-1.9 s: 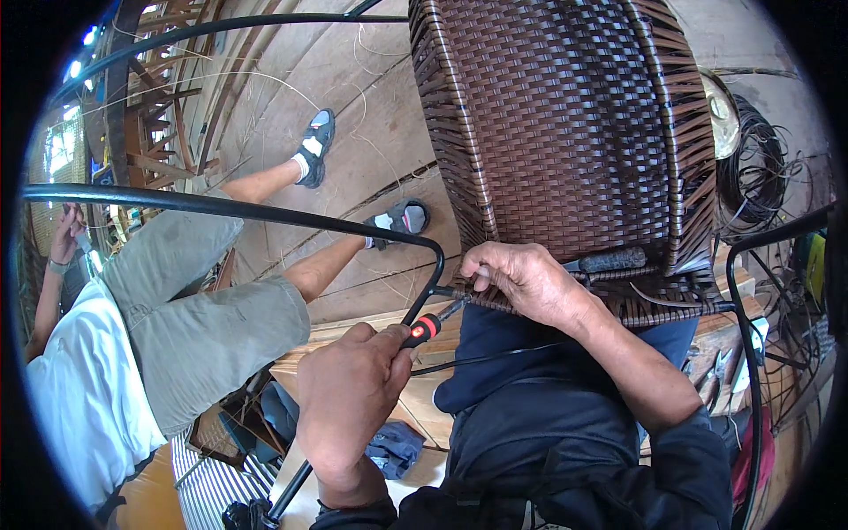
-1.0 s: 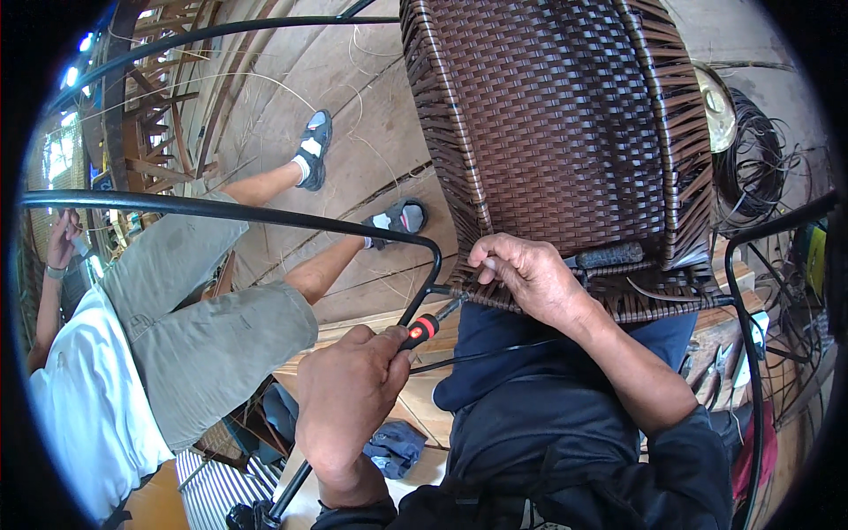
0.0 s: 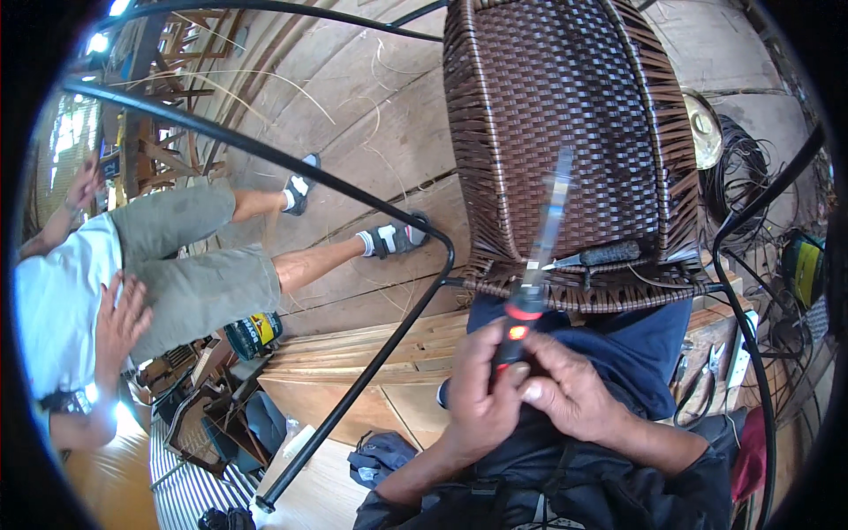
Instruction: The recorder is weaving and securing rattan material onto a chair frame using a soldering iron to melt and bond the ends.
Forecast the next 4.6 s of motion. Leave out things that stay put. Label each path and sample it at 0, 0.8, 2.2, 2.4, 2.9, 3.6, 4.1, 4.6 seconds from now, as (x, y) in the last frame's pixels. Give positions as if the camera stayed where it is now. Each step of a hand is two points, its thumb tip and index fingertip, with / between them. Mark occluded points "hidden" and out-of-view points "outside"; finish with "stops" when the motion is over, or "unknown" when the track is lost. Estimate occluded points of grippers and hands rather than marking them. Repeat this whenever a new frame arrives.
red and black soldering iron: (523, 311) (581, 301) (481, 341) (479, 340) stops
left hand: (514, 367)/(496, 327) (482, 263)/(476, 271) (460, 267)/(453, 271) (459, 268)/(452, 274) (457, 270)/(452, 275) (461, 269)/(453, 268) stops
right hand: (522, 382)/(514, 335) (559, 354)/(555, 354) (467, 370)/(463, 395) (465, 369)/(462, 395) (466, 359)/(461, 386) stops

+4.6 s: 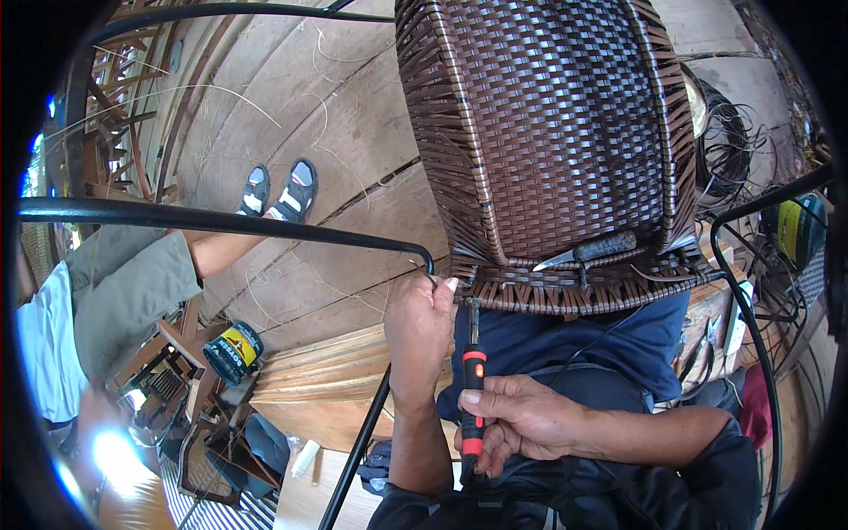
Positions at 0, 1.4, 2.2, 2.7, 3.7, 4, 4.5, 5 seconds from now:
red and black soldering iron: (474, 360) (576, 308) (678, 218) (597, 214) (587, 191) (584, 186) (585, 185) (587, 177)
brown woven rattan chair with black metal frame: (549, 152) (548, 157) (535, 152) (546, 141) (552, 133) (553, 129) (553, 130) (547, 134)
left hand: (447, 282)/(433, 287) (454, 312)/(459, 278) (456, 284)/(437, 245) (462, 126)/(457, 116) (477, 118)/(474, 109) stops
right hand: (466, 391)/(465, 415) (556, 370)/(549, 364) (679, 274)/(678, 227) (628, 245)/(649, 233) (613, 216)/(642, 205) (609, 210)/(643, 200) (607, 208)/(645, 198) (615, 196)/(652, 195)

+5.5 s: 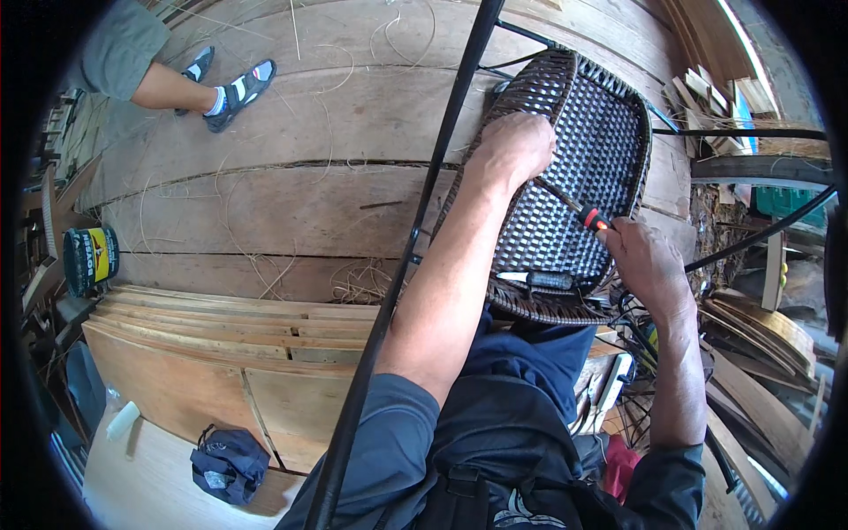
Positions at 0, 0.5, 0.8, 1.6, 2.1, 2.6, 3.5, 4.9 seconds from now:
red and black soldering iron: (591, 217) (593, 219) (591, 219) (592, 215) (598, 218) (599, 220) (598, 250) (620, 335)
brown woven rattan chair with black metal frame: (563, 185) (560, 189) (557, 189) (557, 193) (553, 191) (555, 184) (564, 182) (600, 200)
left hand: (546, 148)/(543, 149) (543, 151)/(541, 148) (544, 157)/(536, 154) (518, 166)/(515, 193) (501, 184)/(479, 164) (516, 204)/(507, 155) (489, 169)/(506, 163) (617, 200)/(620, 189)
right hand: (605, 232)/(619, 242) (607, 231)/(619, 240) (605, 233)/(615, 242) (607, 229)/(620, 235) (612, 235)/(621, 239) (614, 237)/(621, 243) (598, 264)/(586, 266) (612, 345)/(596, 338)

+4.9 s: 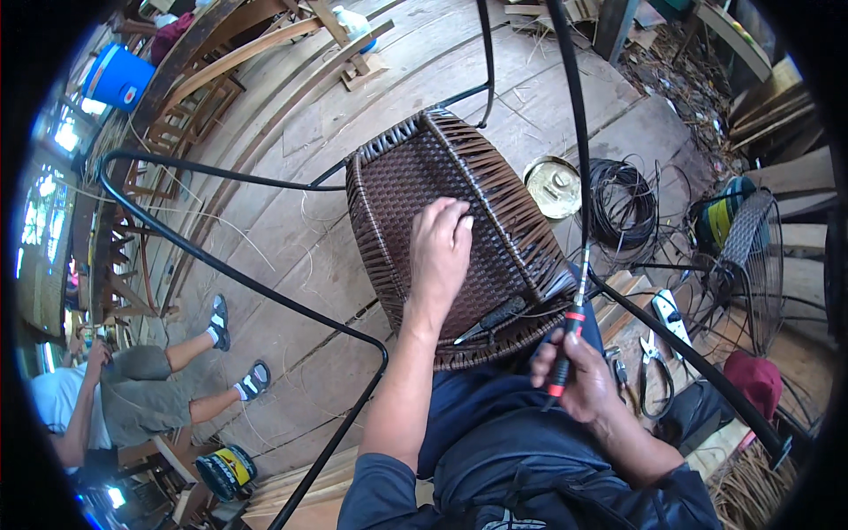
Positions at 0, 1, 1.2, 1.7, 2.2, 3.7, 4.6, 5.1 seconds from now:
red and black soldering iron: (574, 319) (487, 295) (486, 290) (481, 282) (490, 271) (491, 273) (486, 276) (483, 279)
brown woven rattan chair with black metal frame: (453, 238) (462, 227) (465, 224) (472, 227) stops
left hand: (466, 223)/(464, 209) (501, 230)/(497, 227) (500, 231)/(496, 228) (494, 231)/(492, 228) (492, 232)/(491, 229) (487, 237)/(497, 235) (484, 241)/(497, 234) (482, 245)/(495, 237)
right hand: (565, 338)/(550, 340) (470, 313)/(455, 319) (469, 308)/(453, 310) (466, 296)/(451, 304) (482, 282)/(458, 284) (485, 283)/(461, 284) (480, 286)/(457, 290) (478, 289)/(453, 293)

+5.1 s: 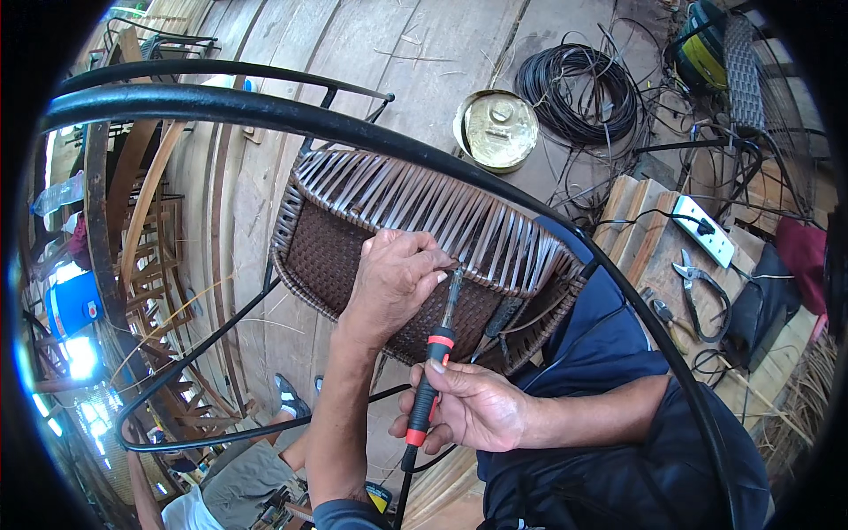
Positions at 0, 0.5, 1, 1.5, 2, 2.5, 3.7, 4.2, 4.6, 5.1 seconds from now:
red and black soldering iron: (440, 343) (441, 346) (442, 348) (444, 347) (448, 346) (502, 368) (550, 372) (717, 340) (736, 309) (786, 278)
brown woven rattan chair with black metal frame: (419, 262) (419, 263) (420, 263) (418, 263) (417, 268) (415, 265) (410, 265) (415, 273) (412, 271) (410, 278)
left hand: (435, 277)/(444, 262) (438, 277)/(442, 265) (437, 273)/(437, 264) (437, 275)/(435, 267) (425, 259)/(421, 262) (447, 252)/(453, 253) (478, 343)/(474, 333) (491, 343)/(488, 335) (484, 341)/(484, 333) (490, 322)/(488, 314)
right hand: (439, 358)/(413, 380) (440, 364)/(414, 381) (440, 368)/(417, 382) (443, 367)/(423, 382) (449, 362)/(430, 380) (493, 401)/(478, 406) (563, 405)/(556, 382) (721, 367)/(728, 344) (746, 332)/(760, 325) (803, 300)/(811, 296)

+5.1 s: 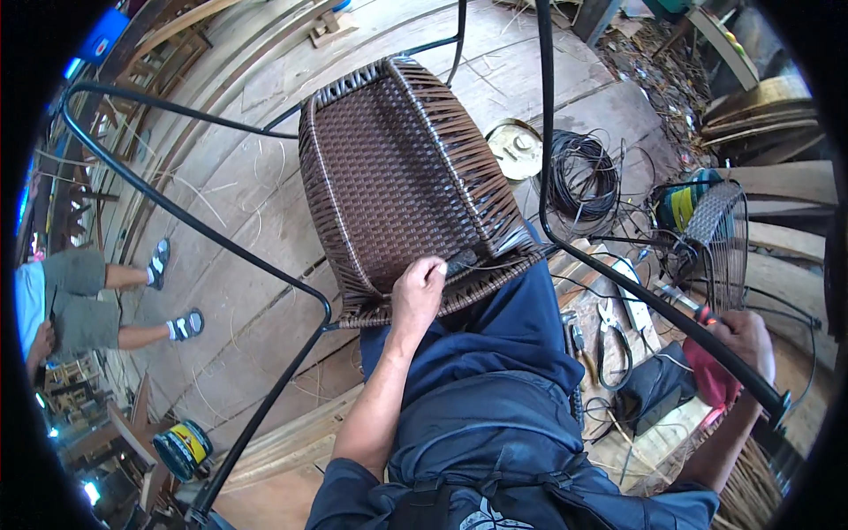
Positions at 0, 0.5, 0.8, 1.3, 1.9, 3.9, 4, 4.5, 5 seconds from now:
red and black soldering iron: (704, 315) (588, 219) (552, 216) (564, 217) (551, 219) (543, 227) stops
left hand: (446, 265)/(444, 260) (485, 231)/(476, 240) (485, 237)/(477, 245) (484, 216)/(474, 238) (484, 248)/(477, 244) (451, 236)/(468, 242) stops
right hand: (717, 329)/(723, 336) (606, 225)/(623, 231) (570, 222)/(588, 225) (582, 224)/(597, 227) (569, 225)/(587, 232) (560, 239)/(579, 239) stops

